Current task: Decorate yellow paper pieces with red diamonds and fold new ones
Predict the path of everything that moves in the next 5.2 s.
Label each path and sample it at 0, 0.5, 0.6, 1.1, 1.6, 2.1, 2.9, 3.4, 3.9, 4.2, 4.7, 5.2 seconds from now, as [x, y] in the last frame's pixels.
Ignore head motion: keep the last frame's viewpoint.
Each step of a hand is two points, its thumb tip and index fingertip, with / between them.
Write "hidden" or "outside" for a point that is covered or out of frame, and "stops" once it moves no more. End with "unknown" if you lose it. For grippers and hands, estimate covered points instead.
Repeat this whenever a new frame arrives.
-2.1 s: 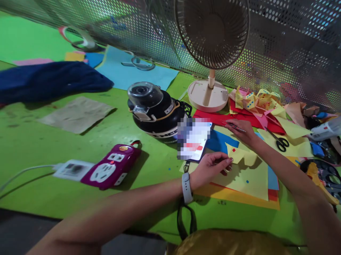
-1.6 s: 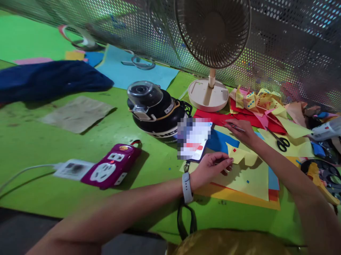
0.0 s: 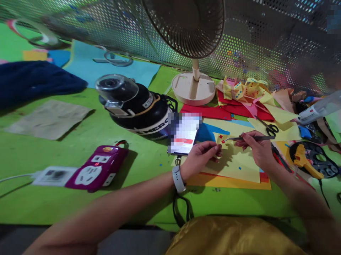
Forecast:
metal tweezers: [249, 138] [249, 140] [249, 140] [251, 142] [252, 142] [251, 142] [246, 142] [243, 149] [249, 146] [250, 150] [249, 147] [245, 152]
folded yellow paper piece with red diamonds: [227, 143] [227, 144] [227, 144] [227, 144] [228, 144] [228, 144] [229, 147] [226, 150] [230, 148] [230, 150] [229, 149] [227, 149]
left hand: [222, 146]/[221, 149] [223, 147]/[221, 150] [223, 147]/[221, 150] [223, 148]/[221, 151] [223, 148]/[221, 151] [223, 149]/[221, 151] [224, 151]/[222, 152] [226, 150]/[219, 153] [226, 155]/[222, 154] [225, 153]/[222, 155] [227, 155]/[224, 157] [228, 157]/[224, 158]
right hand: [243, 135]/[242, 137] [240, 138]/[240, 139] [240, 138]/[240, 139] [240, 141]/[238, 140] [240, 141]/[239, 139] [240, 142]/[238, 141] [238, 144]/[232, 135] [231, 150]/[225, 145] [235, 146]/[231, 140] [234, 148]/[229, 141] [234, 150]/[231, 137] [231, 152]/[226, 143]

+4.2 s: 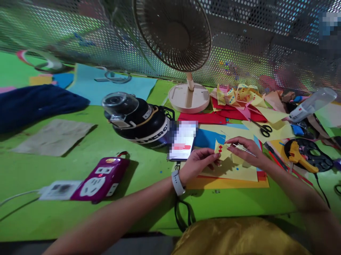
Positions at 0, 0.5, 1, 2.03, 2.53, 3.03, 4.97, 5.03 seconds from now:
metal tweezers: [242, 149] [241, 146] [238, 151] [244, 141] stops
folded yellow paper piece with red diamonds: [225, 152] [224, 150] [223, 151] [227, 149] [226, 146] [226, 147] [225, 144] [225, 144]
yellow hot glue gun: [297, 156] [297, 156] [297, 156] [297, 156] [297, 155] [295, 155] hidden [244, 155]
right hand: [229, 149]/[225, 144] [229, 151]/[225, 139] [226, 154]/[222, 145] [246, 139]/[238, 135] [307, 157]/[304, 146] [301, 165]/[298, 154] unknown

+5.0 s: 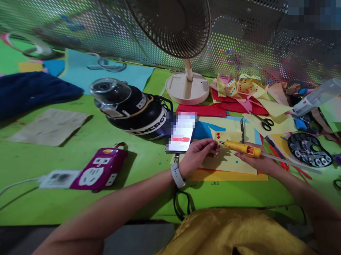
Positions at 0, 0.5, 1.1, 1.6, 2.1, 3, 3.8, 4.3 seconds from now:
yellow hot glue gun: [244, 148] [243, 148] [242, 149] [243, 151] [291, 144] [304, 152] stops
right hand: [236, 155]/[241, 156] [236, 155]/[241, 156] [236, 155]/[242, 156] [241, 157]/[245, 157] [287, 147]/[287, 141] [266, 150]/[262, 146] [226, 139]/[228, 142] [225, 141]/[228, 144]

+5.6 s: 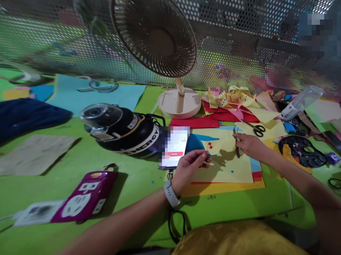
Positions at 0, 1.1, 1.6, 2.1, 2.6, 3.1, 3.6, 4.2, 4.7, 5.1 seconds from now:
metal tweezers: [236, 142] [251, 130] [247, 123] [229, 116] [228, 118] [226, 117] [226, 117] [227, 118] [232, 118] [220, 117]
right hand: [241, 144]/[236, 145] [244, 125]/[244, 123] [237, 119]/[237, 125] [225, 114]/[227, 117] [223, 117]/[225, 117] [221, 116]/[223, 116] [220, 116]/[223, 116] [222, 115]/[224, 117] [226, 116]/[228, 117] [214, 117]/[217, 117]

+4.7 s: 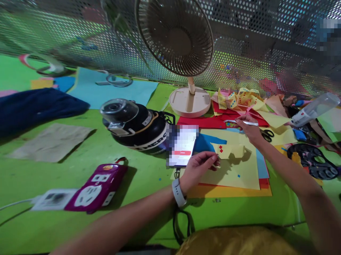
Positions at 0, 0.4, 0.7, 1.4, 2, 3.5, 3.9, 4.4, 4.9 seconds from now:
metal tweezers: [244, 122] [232, 120] [221, 119] [220, 120] [227, 120] [221, 121] [223, 121] stops
right hand: [235, 119]/[238, 120] [224, 119]/[226, 119] [214, 119]/[216, 119] [213, 119]/[216, 119] [220, 120]/[223, 119] [213, 120]/[217, 119] [214, 119]/[217, 119] [215, 117]/[218, 118] [216, 118]/[220, 118]

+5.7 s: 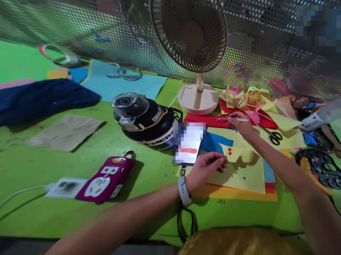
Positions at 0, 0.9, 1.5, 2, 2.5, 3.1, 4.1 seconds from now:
metal tweezers: [233, 119] [234, 118] [232, 122] [233, 124] [234, 121] [235, 121] [242, 122]
right hand: [226, 118]/[229, 117] [226, 117]/[229, 118] [224, 122]/[226, 121] [224, 124]/[224, 122] [227, 119]/[230, 119] [228, 119]/[231, 119] [234, 119]/[237, 118]

